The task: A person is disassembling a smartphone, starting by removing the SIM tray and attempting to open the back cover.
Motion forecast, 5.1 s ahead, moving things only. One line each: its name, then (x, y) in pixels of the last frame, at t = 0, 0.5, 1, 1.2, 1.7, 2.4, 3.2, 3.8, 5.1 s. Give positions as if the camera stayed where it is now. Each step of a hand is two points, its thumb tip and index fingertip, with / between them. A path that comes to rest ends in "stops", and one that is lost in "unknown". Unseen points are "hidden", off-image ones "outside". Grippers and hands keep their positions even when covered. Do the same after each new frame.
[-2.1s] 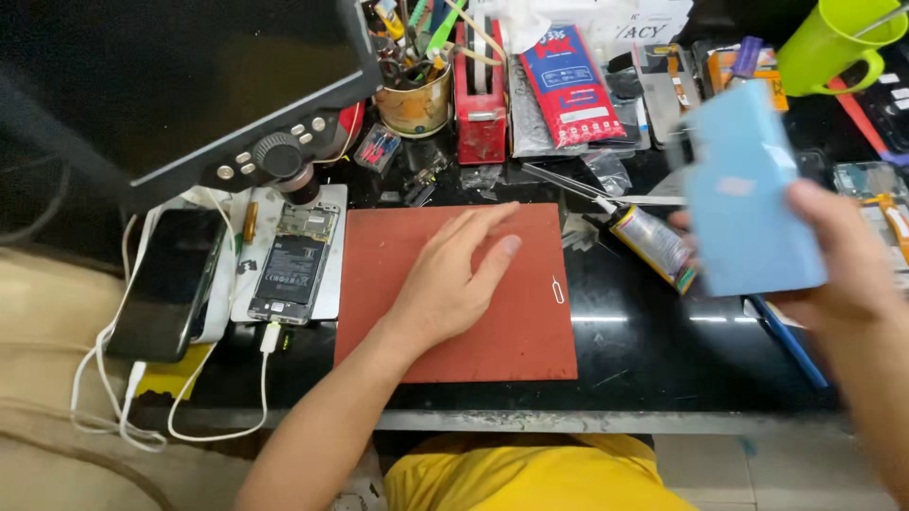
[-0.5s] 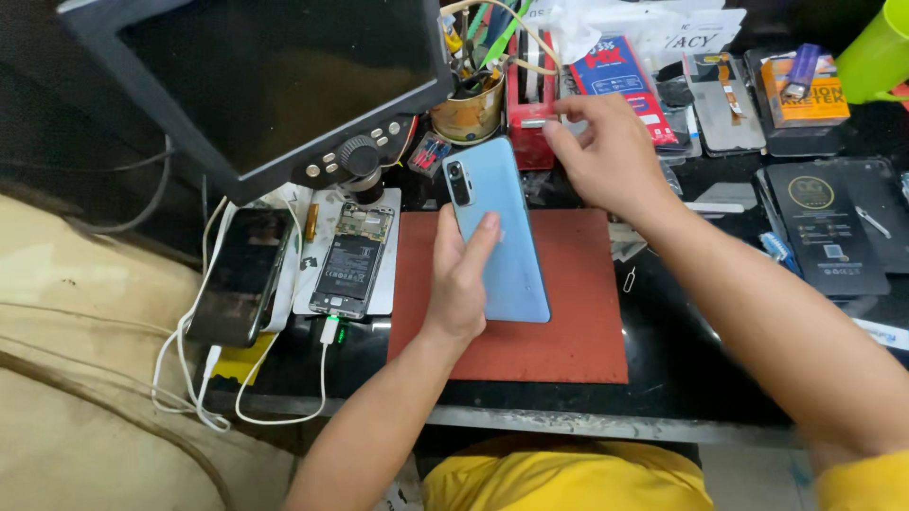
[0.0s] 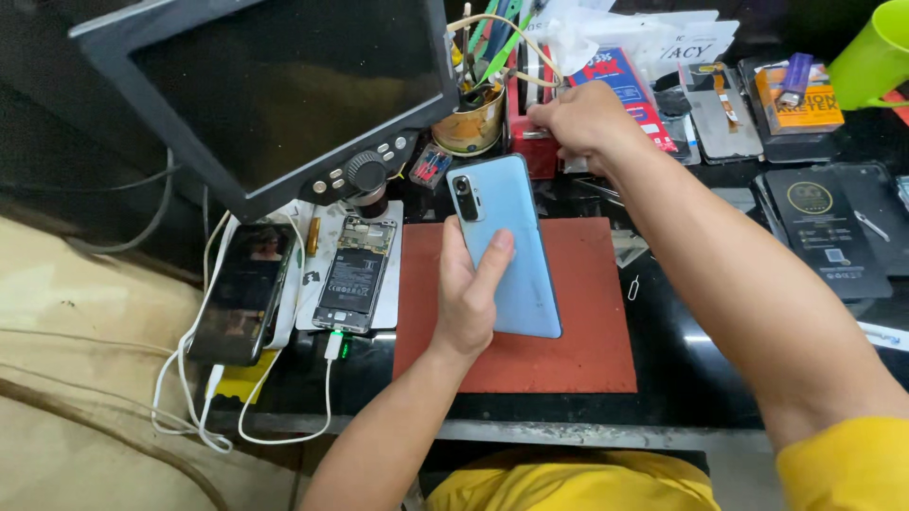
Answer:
light blue smartphone: (508, 247) (501, 238) (499, 259) (493, 259) (481, 275) (485, 283) (484, 280) (485, 281) (477, 311)
piece of clear tape: hidden hidden (531, 186) (535, 185) (537, 251) (485, 262) (487, 255) (491, 258) (486, 275)
left hand: (503, 235)/(495, 217) (478, 225)/(477, 206) (488, 228)/(443, 208) (470, 210)/(441, 213) (450, 248)/(458, 210) (441, 236)/(485, 224) (446, 233)/(479, 223) (460, 233)/(471, 235) (451, 241)/(463, 252)
right hand: (528, 107)/(536, 126) (528, 101)/(535, 113) (537, 171)/(537, 180) (543, 176)/(546, 183) (540, 244)/(533, 256) (496, 271)/(497, 294) (497, 264)/(499, 288) (498, 273)/(510, 300) (496, 290)/(510, 320)

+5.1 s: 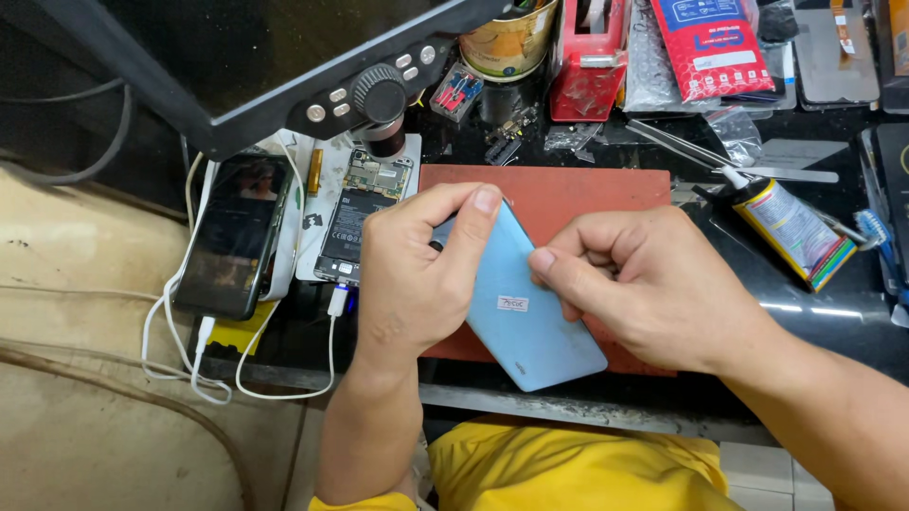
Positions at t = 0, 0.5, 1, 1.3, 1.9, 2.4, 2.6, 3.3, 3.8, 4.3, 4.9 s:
light blue smartphone: (511, 287) (510, 274) (514, 270) (513, 269) (511, 278) (511, 277) (510, 274) (505, 262) (512, 257) (514, 261) (523, 255)
left hand: (487, 197)/(499, 210) (485, 194)/(500, 201) (491, 198)/(503, 206) (493, 200)/(508, 208) (487, 196)/(502, 203) (491, 197)/(503, 208) (491, 200)/(505, 207) (469, 178)/(481, 190) (543, 218)/(495, 182) (524, 189)/(498, 177) (552, 235)/(496, 170)
right hand: (536, 260)/(549, 298) (533, 260)/(546, 297) (535, 254)/(547, 290) (535, 254)/(550, 289) (535, 262)/(543, 296) (534, 265)/(549, 300) (533, 263)/(549, 300) (555, 277)/(564, 269) (548, 296)/(542, 276) (549, 296)/(549, 281) (558, 291)/(559, 273)

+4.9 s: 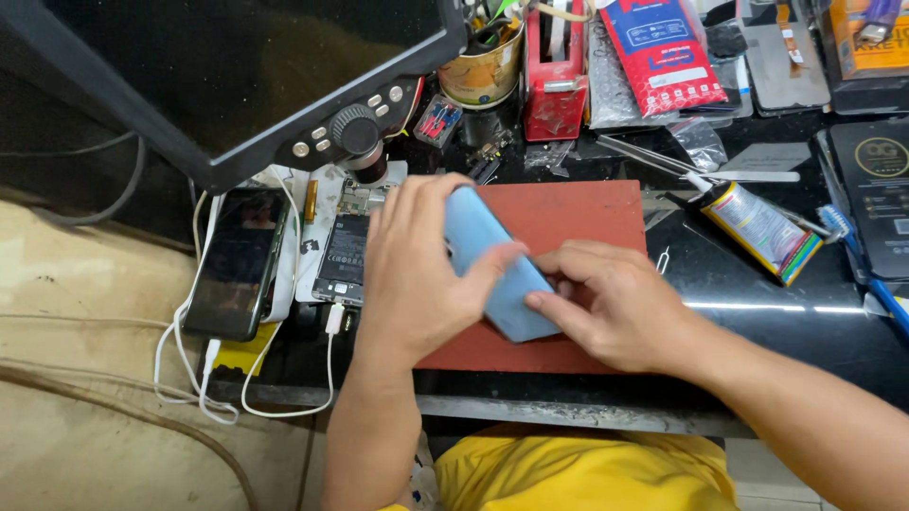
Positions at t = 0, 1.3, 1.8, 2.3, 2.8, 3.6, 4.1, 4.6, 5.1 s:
light blue smartphone: (496, 264) (546, 267) (546, 266) (546, 267) (553, 267) (551, 267) (552, 267) (559, 269) (561, 266)
piece of clear tape: hidden hidden hidden hidden (592, 130) (597, 136) (607, 172) (570, 242) (570, 241)
left hand: (517, 244)/(463, 189) (520, 261)/(507, 243) (520, 256)/(504, 240) (515, 254)/(502, 245) (517, 251)/(505, 242) (517, 249)/(505, 244) (516, 247)/(519, 238) (517, 246)/(533, 237) (526, 247)/(539, 240)
right hand: (532, 296)/(533, 279) (550, 47)/(556, 58) (552, 105)/(572, 134) (582, 118)/(595, 147) (596, 129)/(614, 149) (608, 149)/(618, 164) (618, 176)/(625, 184) (590, 257)/(613, 268) (592, 254)/(614, 269)

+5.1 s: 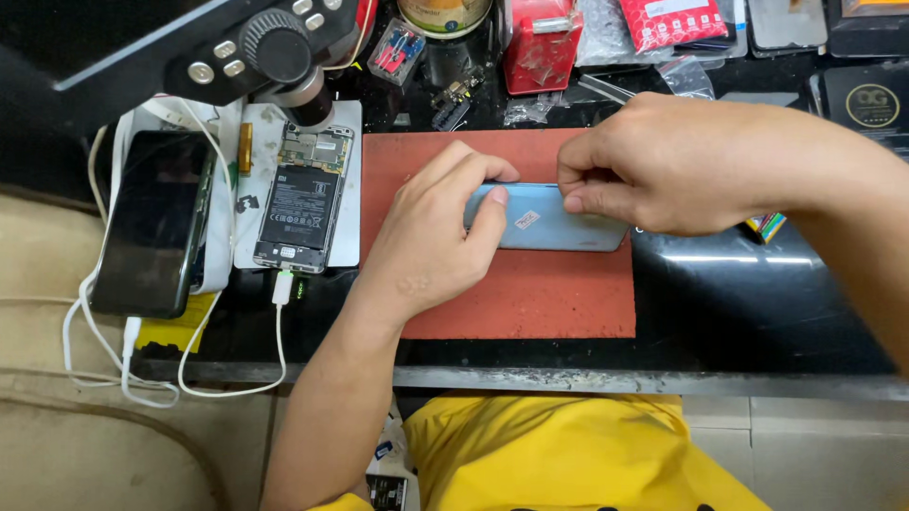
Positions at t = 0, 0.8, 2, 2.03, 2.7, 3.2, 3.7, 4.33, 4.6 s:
light blue smartphone: (537, 217) (537, 215) (542, 215) (543, 215) (548, 215) (554, 212) stops
piece of clear tape: (547, 187) (550, 185) (555, 187) (556, 186) (588, 187) (596, 189) stops
left hand: (497, 194)/(512, 186) (504, 193)/(512, 189) (528, 196)/(511, 193) (528, 196)/(511, 193) (531, 195)/(515, 195) (536, 194)/(520, 193) stops
right hand: (572, 203)/(595, 219) (572, 198)/(600, 202) (581, 202)/(599, 210) (585, 202)/(599, 211) (611, 208)/(603, 176) (621, 209)/(620, 181) (616, 208)/(628, 182) stops

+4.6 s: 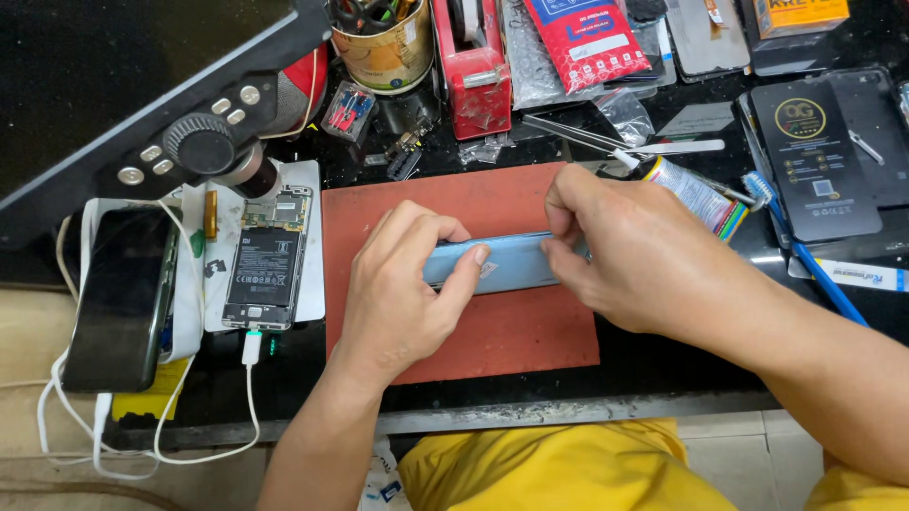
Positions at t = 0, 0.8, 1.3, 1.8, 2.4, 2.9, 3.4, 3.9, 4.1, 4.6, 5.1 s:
light blue smartphone: (498, 264) (501, 262) (502, 267) (490, 255) (498, 262) (433, 231) (425, 229) (422, 227) (416, 226) (414, 221) (438, 242)
piece of clear tape: hidden hidden hidden hidden hidden hidden hidden hidden hidden (477, 88) (523, 116)
left hand: (478, 248)/(460, 250) (476, 246)/(462, 247) (496, 250)/(464, 244) (473, 236)/(445, 238) (476, 248)/(451, 245) (419, 226)/(421, 214) (409, 219)/(416, 210) (410, 218)/(411, 210) (403, 215)/(405, 209) (400, 209)/(397, 205) (421, 229)/(415, 194)
right hand: (558, 247)/(567, 228) (523, 257)/(521, 226) (517, 245)/(520, 252) (550, 260)/(534, 222) (557, 222)/(541, 210) (503, 50)/(503, 56) (465, 52)/(486, 69) (466, 51)/(475, 65) (461, 59)/(471, 73) (482, 102)/(490, 106) (536, 108)/(533, 109)

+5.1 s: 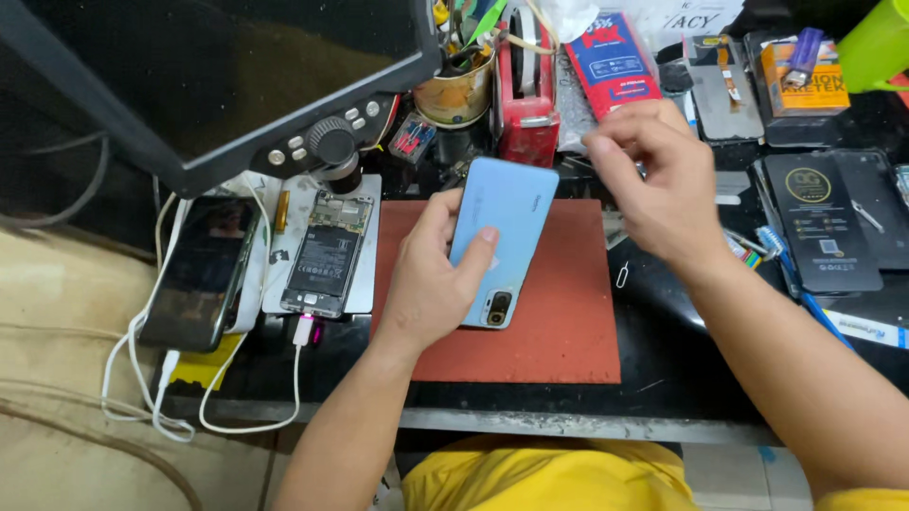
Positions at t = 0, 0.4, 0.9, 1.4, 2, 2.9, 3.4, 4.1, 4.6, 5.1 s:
light blue smartphone: (500, 243) (522, 258) (514, 272) (532, 258) (535, 260) (550, 257) (550, 266) (553, 261) (555, 259) (556, 253)
piece of clear tape: (582, 148) (553, 184) (567, 221) (618, 222) (580, 230) (576, 215) (600, 222) (592, 242) (589, 244) hidden
left hand: (490, 228)/(484, 201) (511, 251)/(512, 222) (509, 269)/(514, 244) (530, 251)/(544, 226) (564, 265)/(554, 248) (547, 253)/(548, 258) (552, 273)/(543, 255) (546, 270)/(540, 247) (547, 265)/(542, 246) (544, 255)/(546, 234)
right hand: (594, 141)/(591, 143) (597, 231)/(554, 200) (601, 296)/(562, 240) (627, 241)/(617, 219) (581, 259)/(585, 245) (583, 251)/(579, 204) (599, 238)/(599, 233) (598, 251)/(598, 259) (591, 252)/(591, 257) (619, 240)/(615, 246)

